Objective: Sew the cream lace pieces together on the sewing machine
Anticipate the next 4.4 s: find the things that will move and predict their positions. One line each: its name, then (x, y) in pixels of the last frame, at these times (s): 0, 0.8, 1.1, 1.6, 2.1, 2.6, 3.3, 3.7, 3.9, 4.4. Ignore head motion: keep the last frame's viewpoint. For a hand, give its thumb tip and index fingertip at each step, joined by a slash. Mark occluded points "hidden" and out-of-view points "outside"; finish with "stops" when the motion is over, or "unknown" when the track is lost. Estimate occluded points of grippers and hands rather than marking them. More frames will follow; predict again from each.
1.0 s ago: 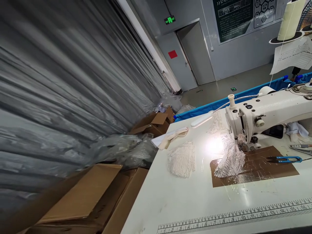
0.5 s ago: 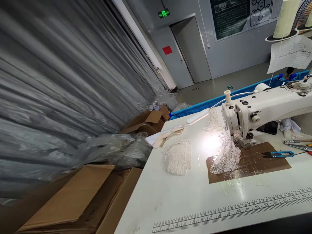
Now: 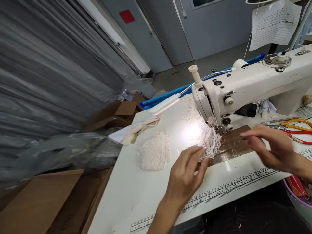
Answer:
cream lace piece: (210, 141) (211, 135) (210, 134) (211, 136) (210, 134) stops
left hand: (205, 162)/(209, 152) (215, 140)/(218, 141) (210, 136)/(212, 137) (215, 139)/(217, 140) (216, 138)/(218, 139) (217, 139)/(217, 143) (216, 140)/(217, 141) stops
right hand: (245, 138)/(236, 137) (225, 139)/(218, 138) (226, 137)/(219, 136) (225, 143)/(218, 144) (234, 127)/(231, 132) (248, 136)/(241, 131) (227, 140)/(219, 141) (226, 136)/(220, 138) (229, 131)/(224, 136) (227, 137)/(220, 138)

